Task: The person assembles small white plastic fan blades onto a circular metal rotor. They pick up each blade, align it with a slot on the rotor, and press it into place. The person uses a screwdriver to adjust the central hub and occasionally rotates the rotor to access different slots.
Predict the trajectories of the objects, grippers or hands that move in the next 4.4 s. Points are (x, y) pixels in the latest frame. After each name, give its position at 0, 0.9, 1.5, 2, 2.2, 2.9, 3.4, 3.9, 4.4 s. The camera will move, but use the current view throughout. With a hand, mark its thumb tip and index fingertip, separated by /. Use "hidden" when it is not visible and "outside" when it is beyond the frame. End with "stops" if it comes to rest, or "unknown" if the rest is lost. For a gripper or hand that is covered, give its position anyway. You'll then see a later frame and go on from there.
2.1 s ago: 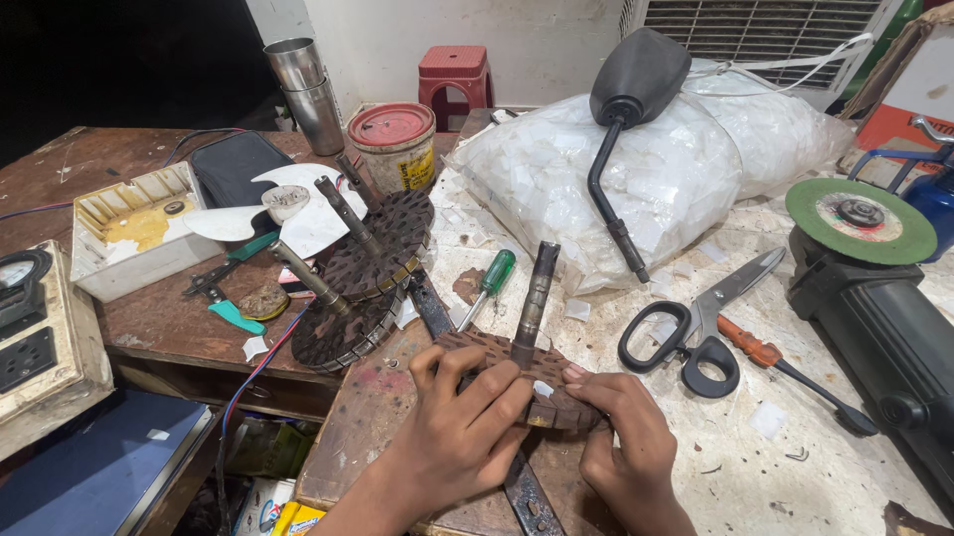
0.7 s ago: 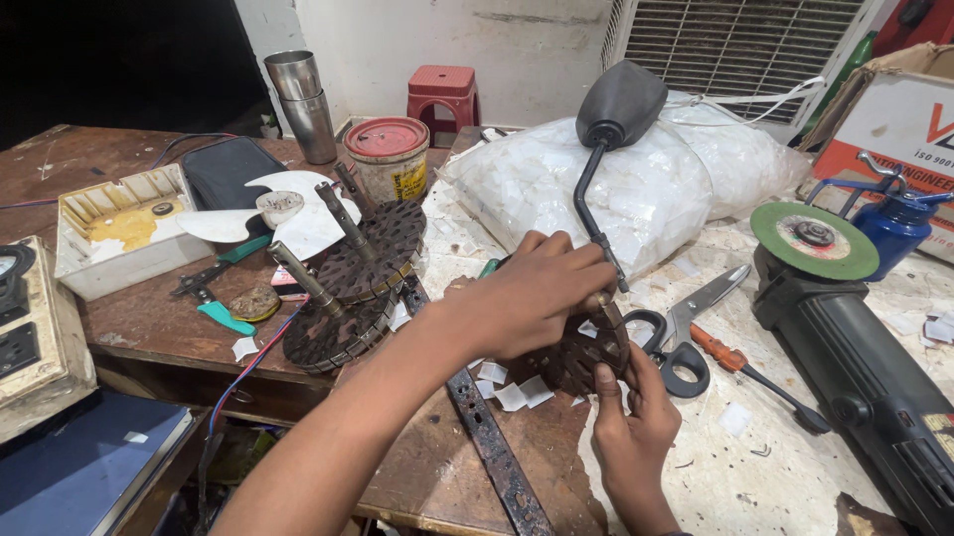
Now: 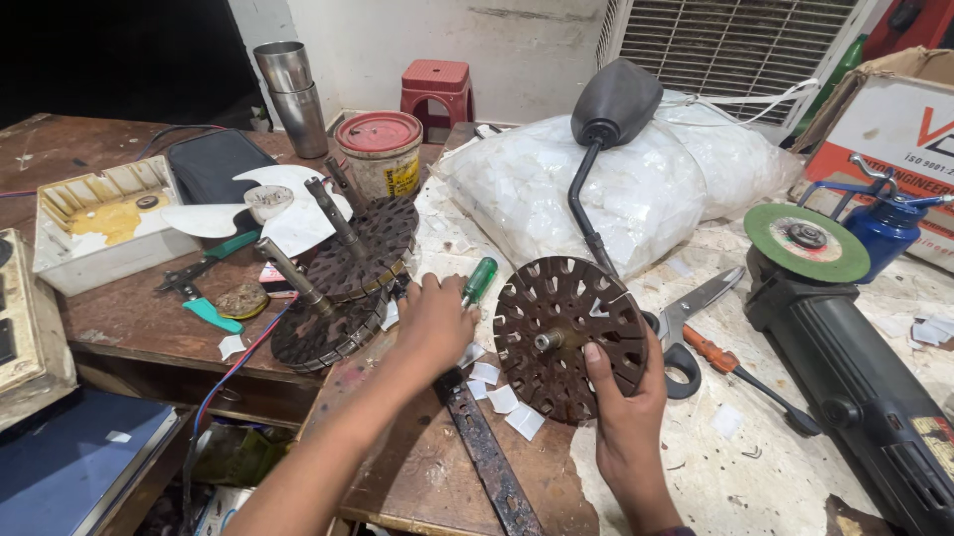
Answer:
round slotted metal rotor with shaft: (569, 339) (585, 336) (582, 338) (593, 338) (596, 335) (593, 309) (599, 319) (588, 337) (577, 343)
green-handled screwdriver: (473, 292) (504, 215) (524, 303) (481, 345) (474, 353) (505, 331) (525, 296) (529, 346) (441, 393)
left hand: (474, 314)/(454, 288) (544, 233)/(528, 208) (558, 301)/(475, 233) (552, 287)/(551, 327) (545, 298)/(546, 345) (587, 316)/(583, 359) (581, 306)/(585, 348) (558, 316)/(562, 357) (473, 324)/(463, 369)
right hand: (594, 351)/(619, 317) (593, 356)/(605, 323) (586, 358)/(607, 315) (603, 361)/(616, 322) (605, 357)/(624, 317) (608, 373)/(652, 311) (596, 386)/(649, 320) (594, 379)/(628, 323) (589, 368)/(612, 322)

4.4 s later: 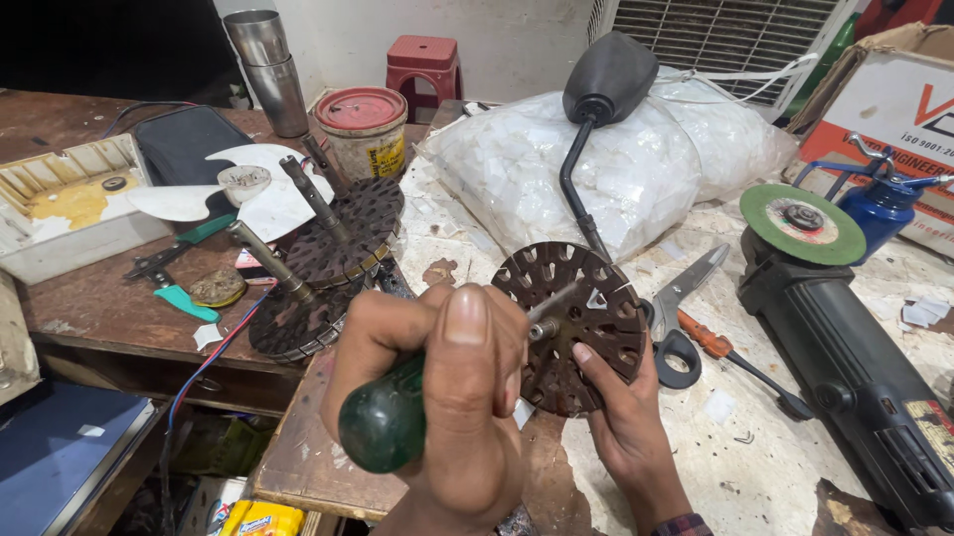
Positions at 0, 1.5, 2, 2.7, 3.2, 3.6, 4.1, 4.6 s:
round slotted metal rotor with shaft: (568, 328) (566, 326) (571, 333) (572, 335) (586, 341) (606, 350) (662, 356) (647, 362)
green-handled screwdriver: (425, 390) (474, 401) (478, 411) (475, 406) (475, 402) (472, 404) (450, 395) (473, 411)
left hand: (461, 312)/(451, 358) (552, 354)/(512, 381) (589, 448)/(521, 426) (584, 450)/(519, 430) (580, 447)/(533, 426) (575, 453)/(547, 426) (568, 418)/(549, 407) (541, 254)/(542, 245)
right hand: (580, 352)/(604, 306) (588, 348)/(597, 320) (589, 370)/(604, 325) (611, 375)/(645, 319) (683, 359)/(662, 329) (691, 363)/(682, 343) (723, 397)/(725, 384) (719, 389)/(709, 377)

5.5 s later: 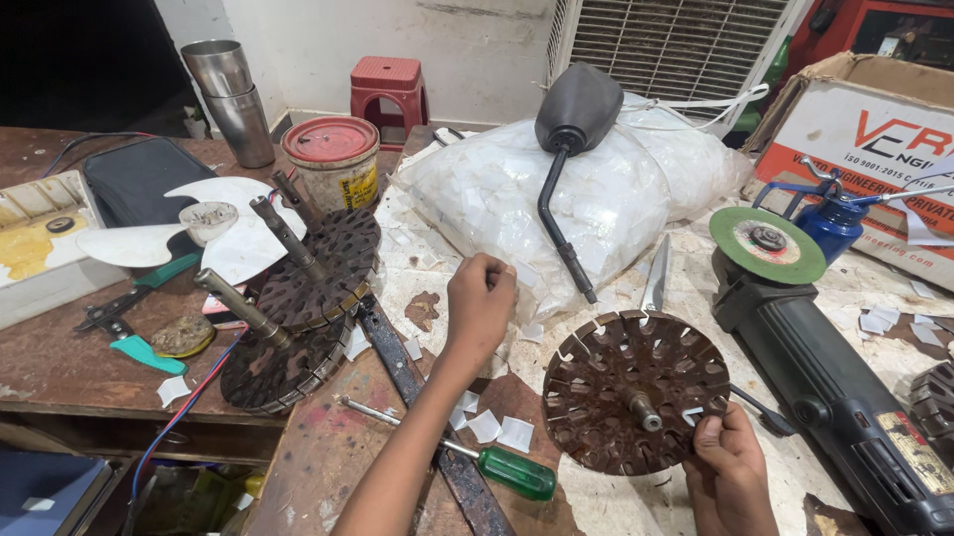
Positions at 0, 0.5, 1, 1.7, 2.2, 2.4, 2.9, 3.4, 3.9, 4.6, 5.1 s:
round slotted metal rotor with shaft: (637, 393) (630, 393) (628, 389) (629, 371) stops
small white plastic piece: hidden hidden (501, 271) (575, 379) (616, 422) (615, 419) (611, 419) (613, 441) (607, 444) (620, 433) (612, 443)
left hand: (512, 269)/(507, 274) (503, 267)/(498, 277) (491, 260)/(479, 263) (559, 387)/(552, 392) (606, 427)/(604, 409) (598, 424)/(597, 412) (603, 435)/(595, 409) (606, 447)/(598, 414) (597, 449)/(577, 421) (598, 438)/(600, 421) (591, 452)/(583, 407)
right hand: (708, 415)/(697, 402) (698, 415)/(687, 403) (695, 412)/(692, 399) (638, 437)/(631, 416) (627, 444)/(639, 417) (622, 443)/(620, 410) (623, 447)/(615, 409) (617, 463)/(603, 426) (610, 465)/(601, 427) (626, 460)/(612, 416) (617, 468)/(607, 431)

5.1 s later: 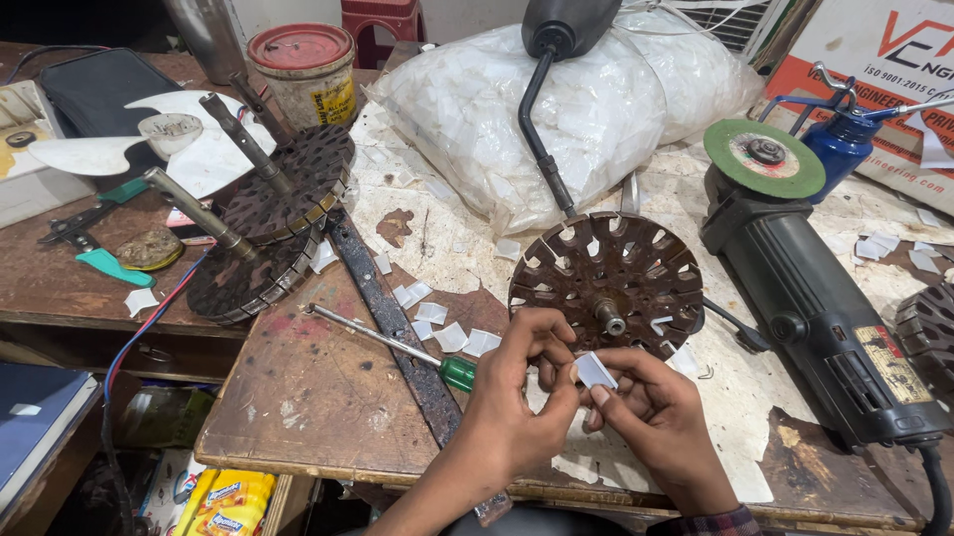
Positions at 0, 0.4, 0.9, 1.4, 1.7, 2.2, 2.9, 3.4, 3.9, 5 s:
small white plastic piece: (593, 371) (597, 365) (597, 344) (596, 334) (594, 342) (593, 352) (599, 345) (605, 350) (597, 358) (582, 345)
left hand: (569, 377)/(563, 334) (577, 369)/(560, 333) (582, 354)/(586, 330) (581, 347)/(575, 349) (587, 354)/(576, 359) (587, 362)/(576, 368) (586, 358)/(583, 354) (596, 366)/(590, 359) (587, 375)/(581, 372) (571, 364)/(560, 373)
right hand: (598, 396)/(591, 362) (600, 388)/(589, 354) (606, 370)/(597, 337) (613, 361)/(598, 351) (610, 365)/(598, 365) (607, 370)/(596, 368) (611, 363)/(595, 362) (612, 369)/(604, 369) (602, 376)/(594, 372) (598, 366)/(592, 365)

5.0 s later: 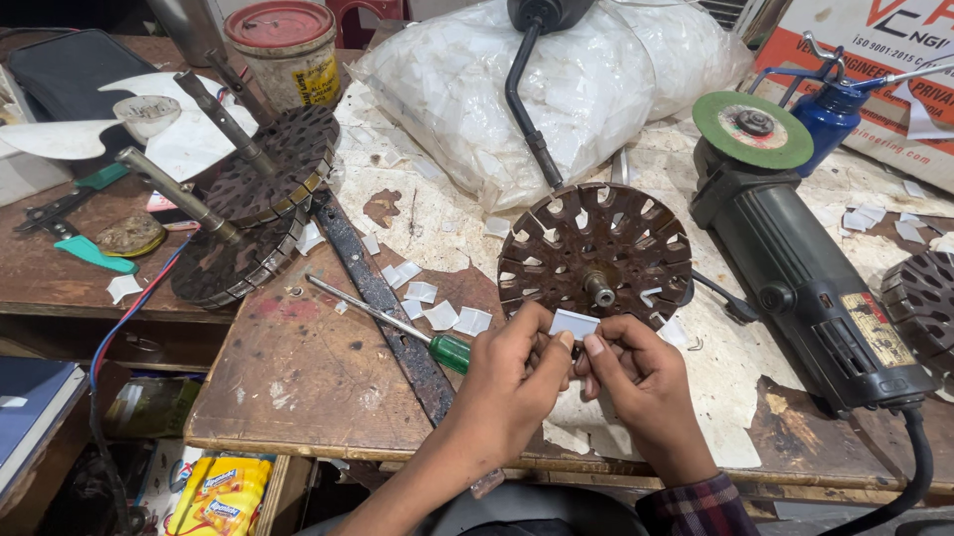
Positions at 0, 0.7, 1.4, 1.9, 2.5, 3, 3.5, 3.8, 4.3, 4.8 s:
small white plastic piece: (574, 325) (583, 321) (580, 329) (577, 345) (588, 345) (582, 351) (584, 350) (585, 342) (571, 358) (585, 340)
left hand: (563, 342)/(553, 352) (564, 328)/(568, 326) (570, 338)/(568, 352) (573, 364)/(553, 362) (585, 368)/(566, 361) (584, 364)/(560, 362) (580, 366)/(559, 365) (545, 362)/(561, 336) (532, 369)/(547, 351) (571, 349)/(561, 338)
right hand: (591, 345)/(585, 344) (598, 344)/(591, 344) (595, 350)/(590, 360) (585, 363)/(585, 367) (597, 363)/(595, 367) (591, 365)/(593, 373) (592, 366)/(590, 369) (597, 362)/(594, 365) (582, 375)/(575, 371) (603, 344)/(591, 338)

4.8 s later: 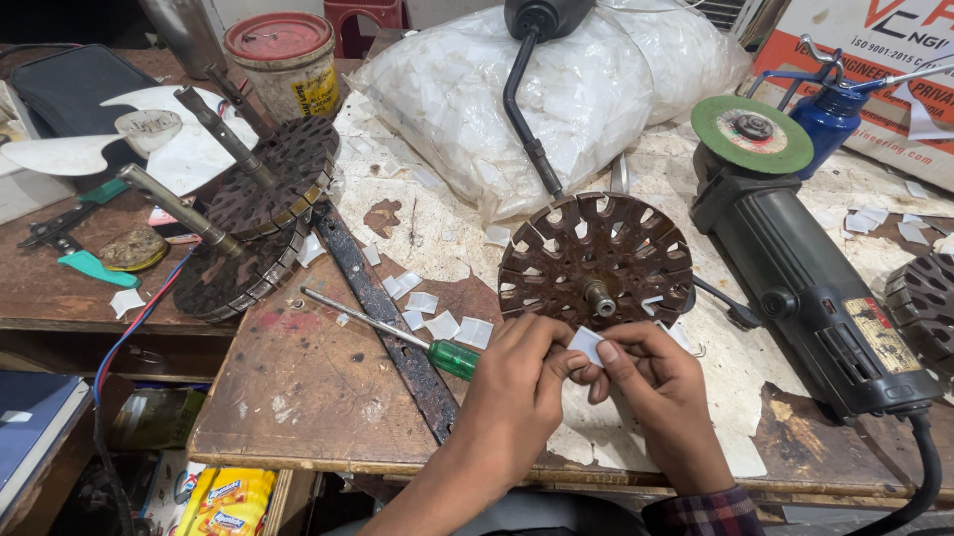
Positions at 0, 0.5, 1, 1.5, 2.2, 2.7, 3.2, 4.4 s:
green-handled screwdriver: (420, 345) (420, 345) (422, 337) (436, 319) (541, 313) (556, 308) (556, 293) (585, 309)
small white plastic piece: (587, 345) (545, 383) (550, 399) (545, 386) (567, 394) hidden hidden hidden
left hand: (573, 355)/(563, 344) (430, 318)/(389, 314) (387, 296)/(345, 282) (408, 263)/(346, 217) (559, 297)/(540, 240) (569, 293)/(569, 251) (543, 306)/(564, 263) (561, 347)/(593, 295)
right hand: (606, 348)/(594, 342) (558, 388)/(561, 377) (566, 396)/(557, 360) (563, 395)/(550, 372) (566, 395)/(566, 374) (572, 401)/(551, 372) (567, 399)/(561, 380) (583, 397)/(558, 370)

